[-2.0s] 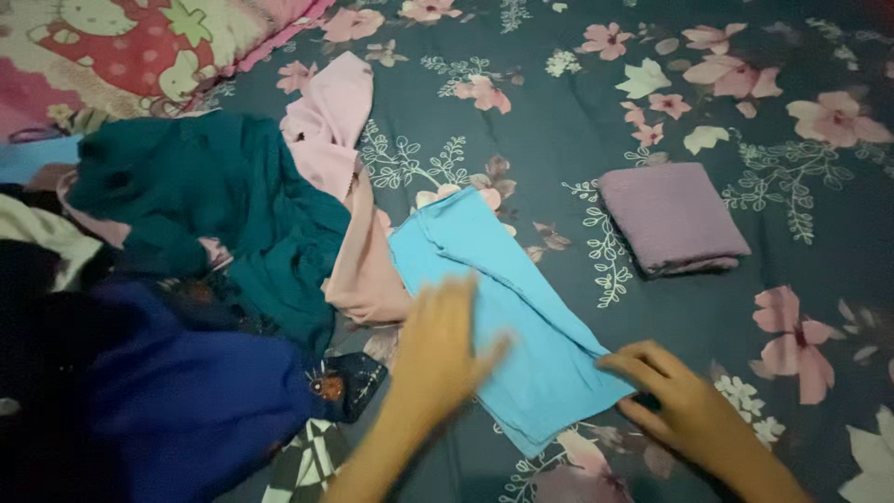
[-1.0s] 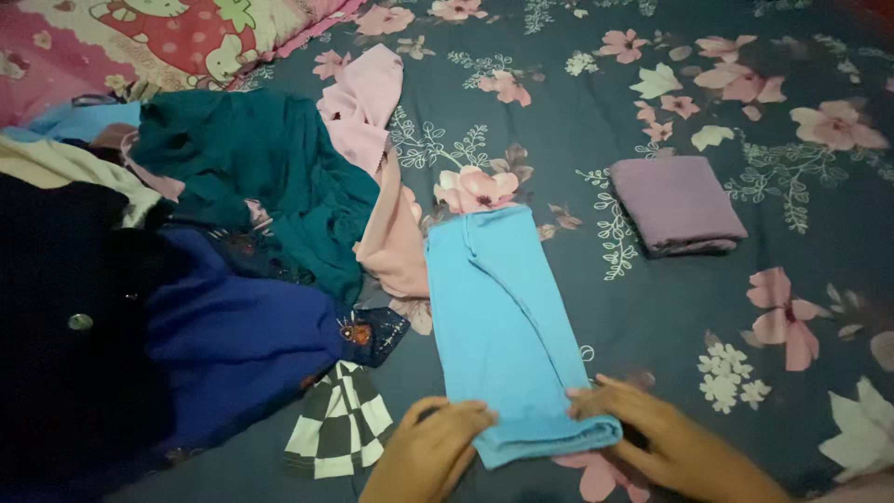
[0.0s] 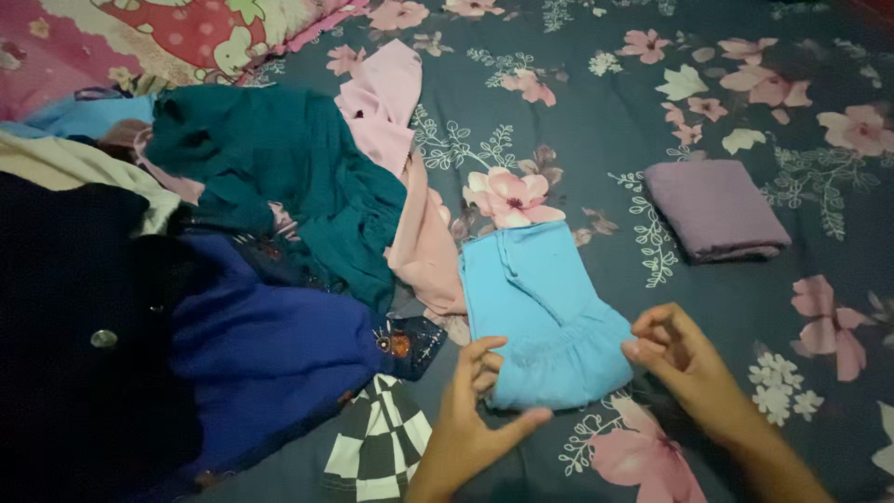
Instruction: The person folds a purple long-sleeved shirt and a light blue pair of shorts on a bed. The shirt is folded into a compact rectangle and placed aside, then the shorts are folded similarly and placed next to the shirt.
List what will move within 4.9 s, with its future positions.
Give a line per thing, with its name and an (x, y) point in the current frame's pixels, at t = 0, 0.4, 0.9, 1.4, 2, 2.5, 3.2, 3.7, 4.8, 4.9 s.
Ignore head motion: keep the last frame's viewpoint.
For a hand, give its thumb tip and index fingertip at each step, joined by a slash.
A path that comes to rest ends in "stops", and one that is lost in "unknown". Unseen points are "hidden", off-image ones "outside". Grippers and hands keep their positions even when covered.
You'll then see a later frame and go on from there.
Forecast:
light blue shorts: (541, 319) (541, 327) (539, 321) (539, 320) (553, 350) (543, 334) (547, 351) (563, 400) stops
left hand: (532, 406)/(501, 346) (507, 403)/(480, 363) (493, 360)/(506, 346) (510, 423)/(501, 350) (497, 413)/(493, 386) (481, 337)/(468, 327) (476, 379)/(484, 365) outside/(517, 443) (549, 476)/(535, 445) (556, 473)/(534, 437)
right hand: (632, 351)/(636, 337) (627, 366)/(626, 357) (625, 356)/(613, 354) (611, 411)/(606, 338) (637, 401)/(619, 371) (598, 313)/(594, 314) (633, 369)/(614, 347) (627, 424)/(629, 405) (640, 430)/(620, 398) (641, 443)/(619, 401)

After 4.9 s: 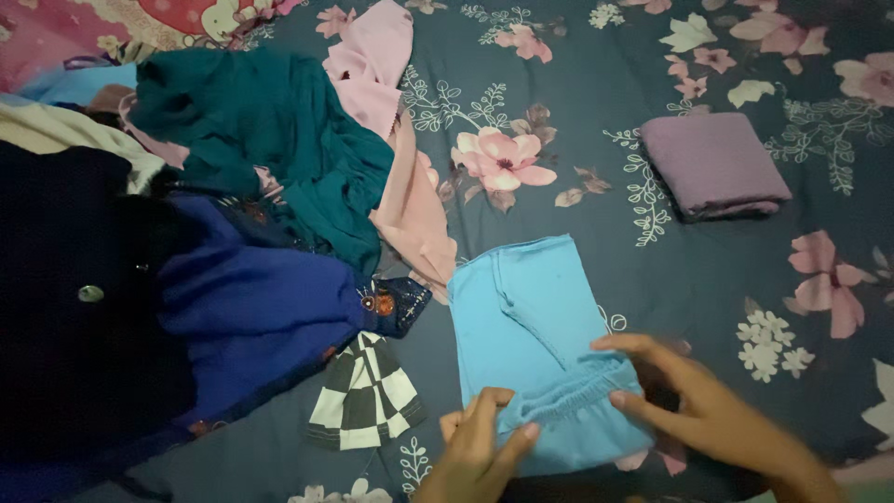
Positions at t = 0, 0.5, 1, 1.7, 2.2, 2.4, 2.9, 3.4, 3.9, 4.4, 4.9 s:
light blue shorts: (541, 355) (540, 357) (549, 350) (538, 352) (533, 351) (538, 347) (533, 286) (524, 277) (524, 287) (525, 294) (546, 301)
left hand: (533, 427)/(515, 394) (518, 415)/(516, 394) (509, 394)/(506, 363) (473, 410)/(459, 374) (503, 460)/(502, 368) (490, 431)/(504, 367) (476, 279)/(470, 268) (477, 265)/(458, 247) (503, 280)/(491, 245) (487, 297)/(453, 309) (493, 307)/(474, 289)
right hand: (616, 397)/(598, 358) (622, 418)/(620, 397) (616, 370)/(614, 332) (639, 407)/(635, 377) (610, 452)/(593, 354) (616, 425)/(594, 349) (590, 275)/(576, 274) (588, 258)/(605, 236) (544, 278)/(556, 237) (573, 290)/(588, 286) (595, 289)/(598, 284)

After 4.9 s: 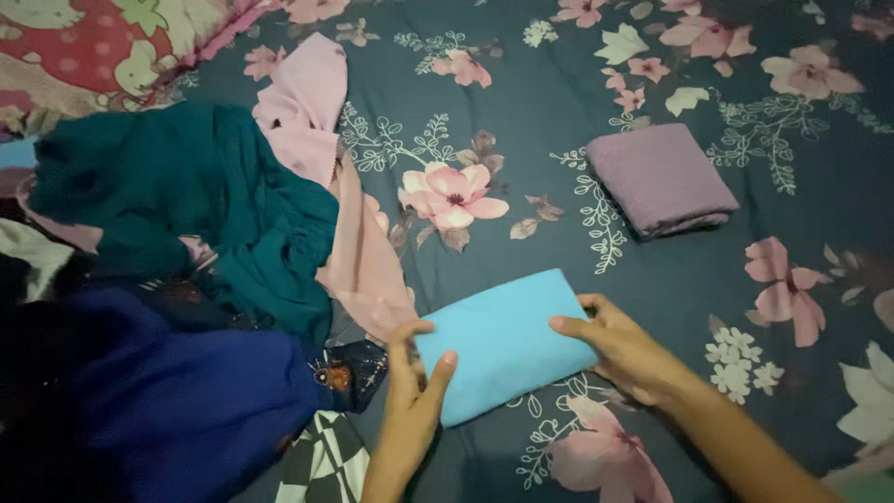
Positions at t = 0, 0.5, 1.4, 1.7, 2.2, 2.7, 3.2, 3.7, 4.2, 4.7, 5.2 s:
light blue shorts: (506, 344) (634, 318) (533, 215) (524, 201) stops
folded purple shirt: (661, 179) (661, 179) (661, 179) (650, 191) (608, 279) (511, 400) (483, 421) (472, 421) stops
left hand: (451, 356)/(430, 337) (556, 277)/(576, 271) (533, 165)/(543, 169) (626, 200)/(599, 204) (566, 325)/(528, 270) (449, 407)/(433, 383) (449, 409)/(418, 391) (423, 372)/(426, 369) (428, 370)/(422, 375) (419, 357)/(444, 367) (387, 360)/(415, 379)
right hand: (556, 321)/(560, 309) (683, 324)/(657, 307) (700, 207)/(688, 209) (701, 207)/(693, 216) (614, 332)/(609, 290) (537, 414)/(546, 367) (509, 361)/(495, 367) (498, 341)/(480, 364) (552, 338)/(534, 358) (522, 328)/(512, 346) (515, 322)/(500, 344)

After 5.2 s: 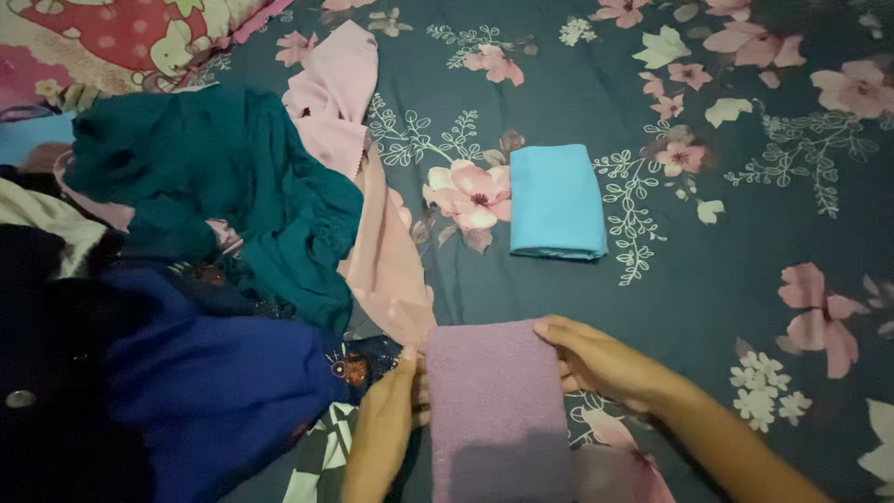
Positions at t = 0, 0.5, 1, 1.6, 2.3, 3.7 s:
left hand: (411, 353)/(437, 374) (449, 371)/(458, 357) (431, 390)/(423, 371) (468, 466)/(473, 432) (471, 495)/(480, 453) (441, 370)/(440, 389)
right hand: (544, 323)/(525, 344) (509, 317)/(496, 342) (548, 292)/(530, 311) (562, 457)/(553, 405) (554, 491)/(539, 433) (548, 378)/(548, 388)

